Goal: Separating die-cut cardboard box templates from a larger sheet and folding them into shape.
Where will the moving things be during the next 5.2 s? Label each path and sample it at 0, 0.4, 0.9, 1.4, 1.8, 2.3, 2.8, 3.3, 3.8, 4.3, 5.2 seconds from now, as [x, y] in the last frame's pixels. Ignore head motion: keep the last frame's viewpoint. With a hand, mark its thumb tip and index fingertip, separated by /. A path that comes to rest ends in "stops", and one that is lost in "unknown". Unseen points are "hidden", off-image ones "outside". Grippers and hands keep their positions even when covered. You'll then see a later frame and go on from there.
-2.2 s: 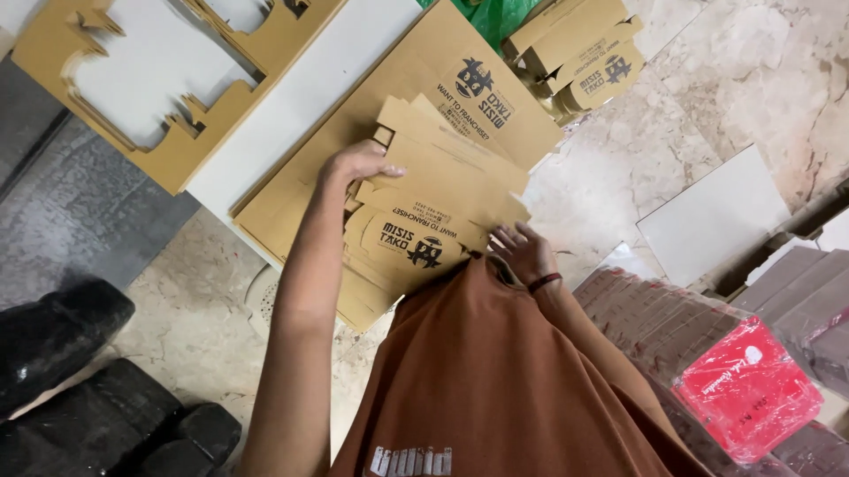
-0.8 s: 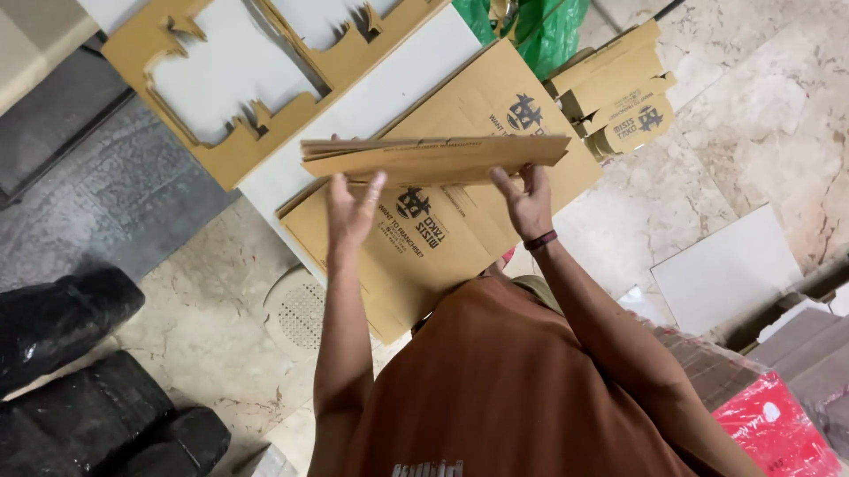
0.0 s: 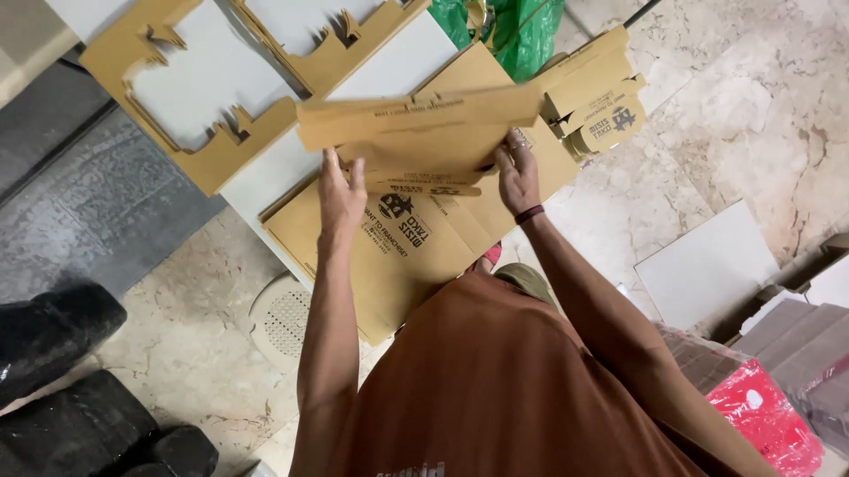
stack of die-cut cardboard box templates: [422, 143] [435, 143] [452, 188] [454, 185] [452, 179] [452, 179] [454, 183] [450, 177] [452, 186] [453, 190] [452, 193]
left hand: [358, 156]/[333, 147] [373, 161]/[349, 141] [410, 194]/[387, 176] [407, 198]/[393, 178] [410, 194]/[397, 173] [407, 200]/[398, 173] [410, 190]/[395, 174] [467, 240]/[445, 197] [456, 250]/[448, 209] [408, 225]/[397, 188] [413, 217]/[391, 201]
right hand: [488, 141]/[503, 111] [503, 130]/[509, 102] [517, 187]/[512, 150] [513, 175]/[506, 164] [501, 171]/[494, 155] [499, 176]/[494, 166] [514, 205]/[512, 157] [519, 200]/[528, 199] [526, 201]/[527, 198] [510, 216]/[513, 182] [512, 210]/[532, 203]

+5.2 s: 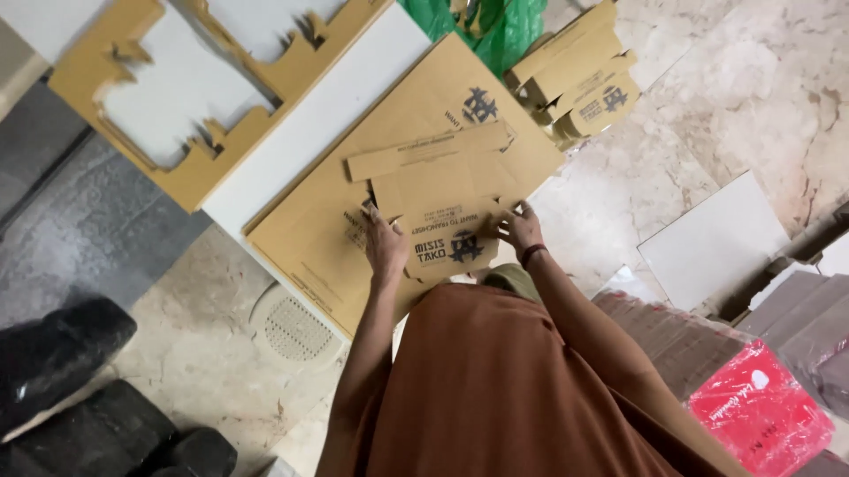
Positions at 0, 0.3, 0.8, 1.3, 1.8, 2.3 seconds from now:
stack of die-cut cardboard box templates: [435, 196] [444, 200] [512, 186] [616, 155] [612, 63] [567, 74]
left hand: [395, 225]/[372, 209] [402, 218]/[386, 215] [473, 202]/[456, 195] [609, 163]/[588, 158] [585, 93]/[563, 88] [556, 111]/[533, 110]
right hand: [498, 209]/[520, 199] [495, 228]/[508, 225] [568, 219]/[569, 213] [673, 177]/[671, 178] [663, 82]/[663, 79] [619, 89]/[619, 83]

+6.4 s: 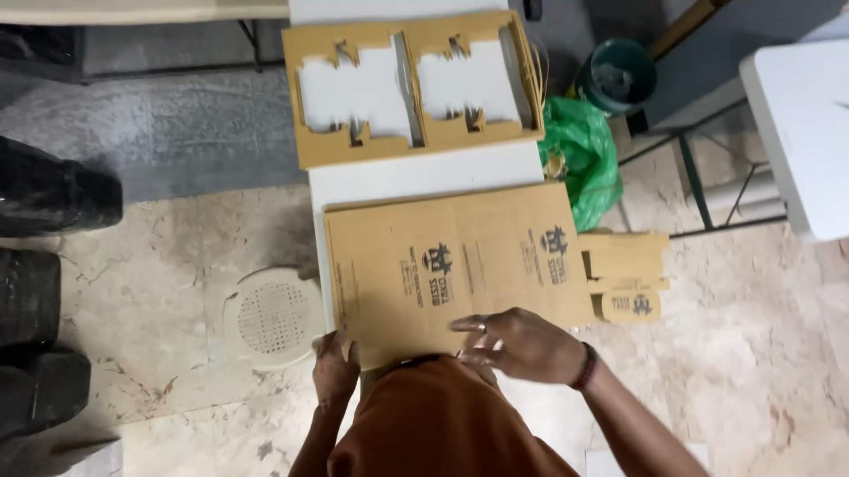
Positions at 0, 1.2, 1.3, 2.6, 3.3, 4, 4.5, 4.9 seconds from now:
large printed die-cut cardboard sheet: [454, 274] [467, 265] [471, 269] [482, 259] [496, 265] [462, 276] [489, 286] [487, 273]
left hand: [355, 344]/[347, 328] [346, 347]/[340, 345] [353, 344]/[338, 339] [360, 341]/[339, 339] [412, 359]/[445, 363] [370, 369]/[374, 368] [492, 314]/[464, 304] [572, 283]/[520, 249]
right hand: [471, 357]/[458, 328] [570, 295]/[582, 299] [571, 301]/[586, 306] [587, 276]/[582, 280] [605, 285]/[592, 276] [568, 315]/[569, 319] [586, 305]/[575, 305] [563, 301]/[572, 314]

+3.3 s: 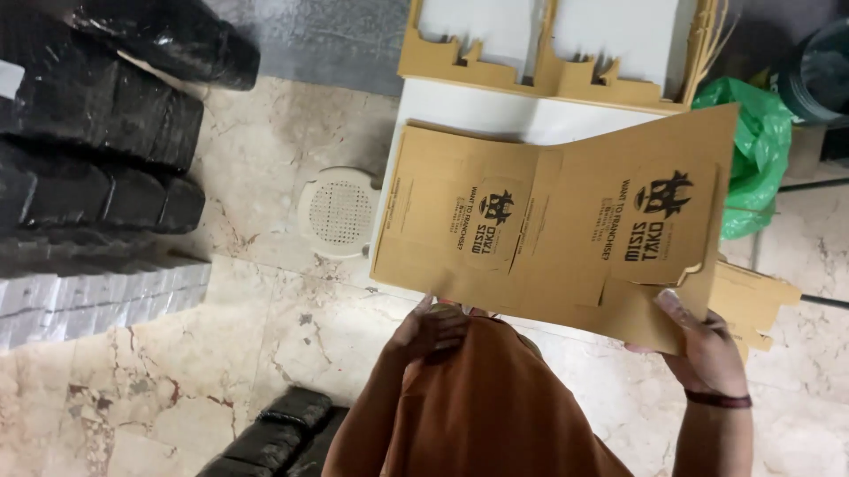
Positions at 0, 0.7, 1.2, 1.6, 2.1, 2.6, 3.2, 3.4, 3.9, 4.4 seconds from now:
large printed die-cut cardboard sheet: [544, 228] [511, 232] [532, 251] [540, 240] [566, 246] [559, 232] [540, 235] [549, 234] [527, 233] [535, 260]
left hand: [432, 291]/[464, 310] [395, 286]/[399, 286] [530, 284]/[507, 264] [636, 289]/[592, 232] [604, 284]/[594, 227] [604, 286]/[613, 240] [592, 283]/[618, 254] [595, 278]/[617, 254] [595, 275]/[614, 258] [403, 229]/[374, 214]
right hand: [664, 298]/[654, 284] [614, 320]/[616, 326] [636, 315]/[626, 312] [617, 304]/[622, 322] [621, 310]/[615, 321] [655, 253]/[645, 268] [615, 207]/[627, 224] [631, 205]/[632, 237] [641, 278]/[653, 288] [595, 344]/[604, 359]

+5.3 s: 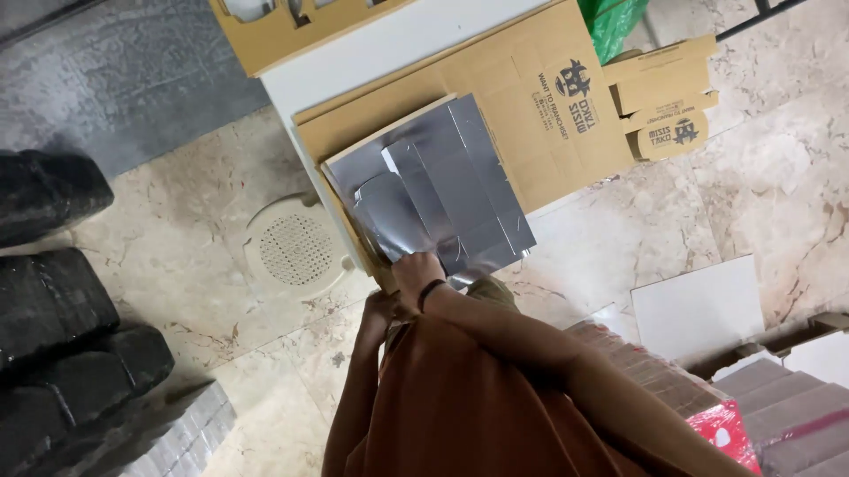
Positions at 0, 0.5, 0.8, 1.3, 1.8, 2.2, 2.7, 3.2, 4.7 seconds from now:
large printed die-cut cardboard sheet: [431, 186] [499, 177] [496, 182] [508, 164] [509, 155] [514, 153] [519, 157] [518, 160] [475, 174]
left hand: [406, 288]/[397, 290] [414, 286]/[404, 288] [406, 299]/[403, 300] [513, 220]/[510, 173] [528, 211]/[572, 163] [533, 217]/[572, 165] [538, 210]/[578, 164] [432, 222]/[403, 217] [351, 287]/[350, 265]
right hand: [409, 279]/[414, 275] [641, 182]/[656, 179] [630, 166]/[641, 168] [526, 250]/[518, 248] [544, 214]/[530, 220] [543, 218]/[525, 235] [552, 218]/[550, 243] [601, 179]/[581, 189] [562, 209]/[554, 214]

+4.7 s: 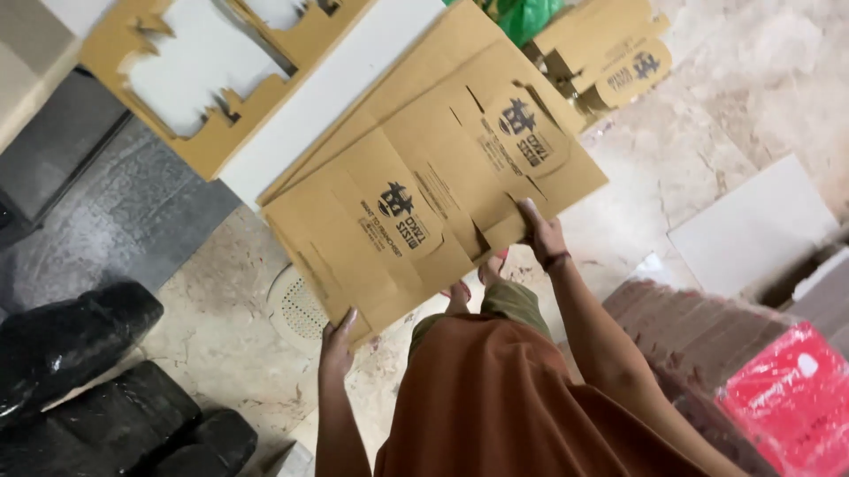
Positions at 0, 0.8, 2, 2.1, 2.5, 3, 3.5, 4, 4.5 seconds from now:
large printed die-cut cardboard sheet: [431, 196] [437, 190] [436, 181] [437, 178] [437, 184] [444, 168] [443, 182] [435, 183] [442, 186]
left hand: [355, 339]/[350, 318] [539, 202]/[505, 147] [514, 197]/[527, 146] [516, 198]/[529, 146] [498, 195]/[515, 162] [498, 190]/[530, 166] [476, 193]/[505, 176] [327, 194]/[308, 175] [323, 201]/[305, 184]
right hand: [523, 201]/[521, 205] [517, 215]/[510, 232] [517, 207]/[513, 224] [518, 204]/[514, 221] [521, 205]/[521, 225] [516, 193]/[517, 187] [519, 197]/[524, 200] [470, 251]/[475, 261] [416, 300]/[423, 303]

